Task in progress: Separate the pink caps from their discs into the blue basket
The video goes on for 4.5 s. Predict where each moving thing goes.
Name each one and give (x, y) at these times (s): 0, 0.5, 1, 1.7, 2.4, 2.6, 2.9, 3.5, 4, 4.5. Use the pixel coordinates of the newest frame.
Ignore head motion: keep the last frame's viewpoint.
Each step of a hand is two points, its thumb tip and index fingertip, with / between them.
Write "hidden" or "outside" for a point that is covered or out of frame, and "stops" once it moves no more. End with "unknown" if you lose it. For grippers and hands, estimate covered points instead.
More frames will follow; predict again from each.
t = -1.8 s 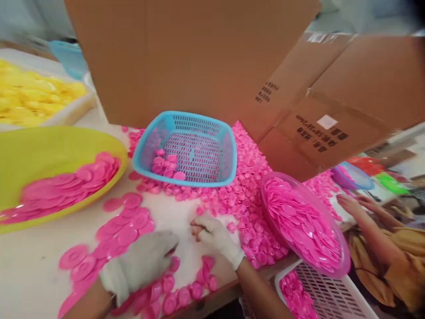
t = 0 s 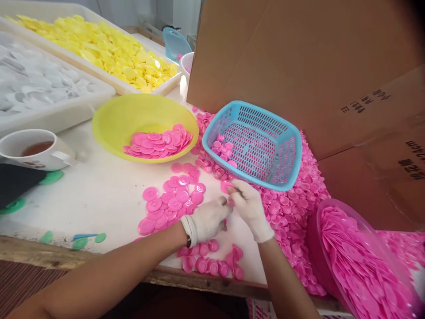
pink plastic disc: (226, 187) (222, 218) (222, 220) (267, 181) (233, 121) stops
pink plastic cap: hidden (224, 225) (225, 224) (265, 186) hidden hidden hidden hidden hidden hidden
pink plastic disc: hidden hidden hidden hidden (215, 199) (240, 211) (227, 217) (226, 216) (225, 218) (283, 166)
right hand: (230, 192)/(225, 193) (224, 222)/(223, 220) (225, 218)/(225, 219) (268, 195)/(267, 186) (219, 201)/(217, 200) (241, 209)/(241, 204) (228, 219)/(227, 218) (226, 217)/(225, 218) (224, 224)/(220, 213) (269, 200)/(266, 187)

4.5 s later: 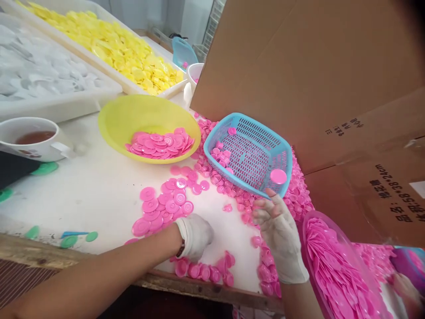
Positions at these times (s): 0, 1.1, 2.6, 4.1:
left hand: (198, 258)/(203, 248) (221, 222)/(221, 224) (206, 239)/(212, 233) (222, 232)/(228, 230)
right hand: (265, 206)/(262, 194) (222, 222)/(221, 223) (214, 194)/(211, 189) (243, 216)/(245, 216)

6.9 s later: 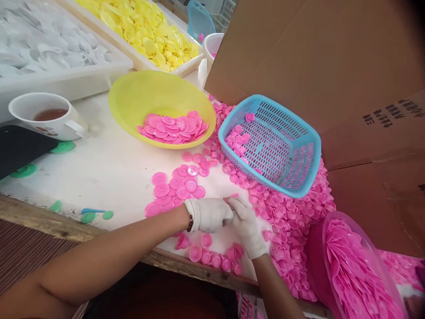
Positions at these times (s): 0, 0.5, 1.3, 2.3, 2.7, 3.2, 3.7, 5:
pink plastic disc: (233, 198) (243, 220) (234, 212) (233, 209) (234, 207) (229, 212) (272, 158) hidden
pink plastic cap: hidden (220, 227) hidden (230, 219) (230, 218) (229, 218) hidden hidden
left hand: (218, 222)/(220, 227) (220, 226)/(222, 226) (231, 211)/(235, 215) (229, 212)/(230, 214) (228, 213)/(232, 214) (228, 213)/(231, 211) (223, 215)/(221, 215) (230, 213)/(231, 211)
right hand: (226, 209)/(221, 205) (247, 219)/(244, 221) (240, 223)/(231, 216) (231, 212)/(231, 214) (232, 210)/(229, 213) (230, 213)/(228, 214) (245, 203)/(242, 193) (235, 209)/(234, 212)

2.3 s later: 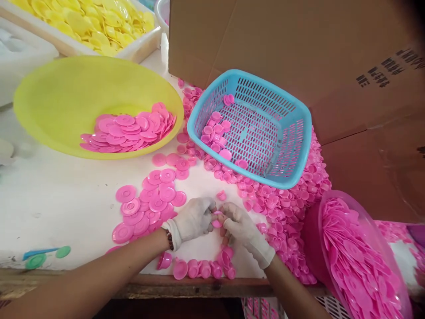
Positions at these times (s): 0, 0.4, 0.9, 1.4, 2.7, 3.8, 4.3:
pink plastic disc: (218, 214) (219, 211) (215, 217) (255, 148) hidden hidden hidden
pink cap with disc: hidden hidden hidden hidden (220, 214) (215, 214) (244, 154)
left hand: (214, 217)/(216, 219) (213, 218)/(218, 218) (214, 218)/(217, 214) (207, 222)/(206, 222) (216, 217)/(217, 214) (214, 219)/(217, 215) (172, 194)/(176, 192)
right hand: (217, 215)/(219, 216) (218, 213)/(217, 215) (217, 216)/(216, 217) (231, 204)/(226, 194) (221, 211)/(222, 213) (217, 212)/(216, 213) (237, 196)/(235, 185)

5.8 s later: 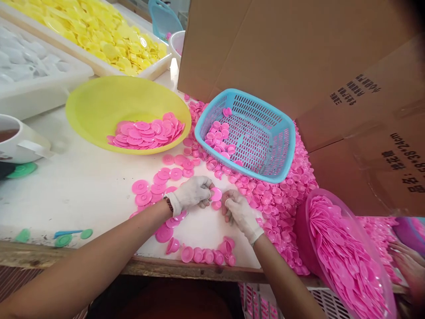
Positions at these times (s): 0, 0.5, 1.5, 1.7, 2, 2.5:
left hand: (210, 195)/(214, 191) (213, 203)/(215, 197) (213, 193)/(210, 192) (209, 194)/(210, 192) (211, 200)/(210, 194) (210, 179)/(208, 179)
right hand: (227, 203)/(224, 198) (218, 199)/(218, 199) (212, 192)/(210, 192) (212, 191)/(211, 192) (210, 190)/(209, 192) (210, 189)/(209, 196)

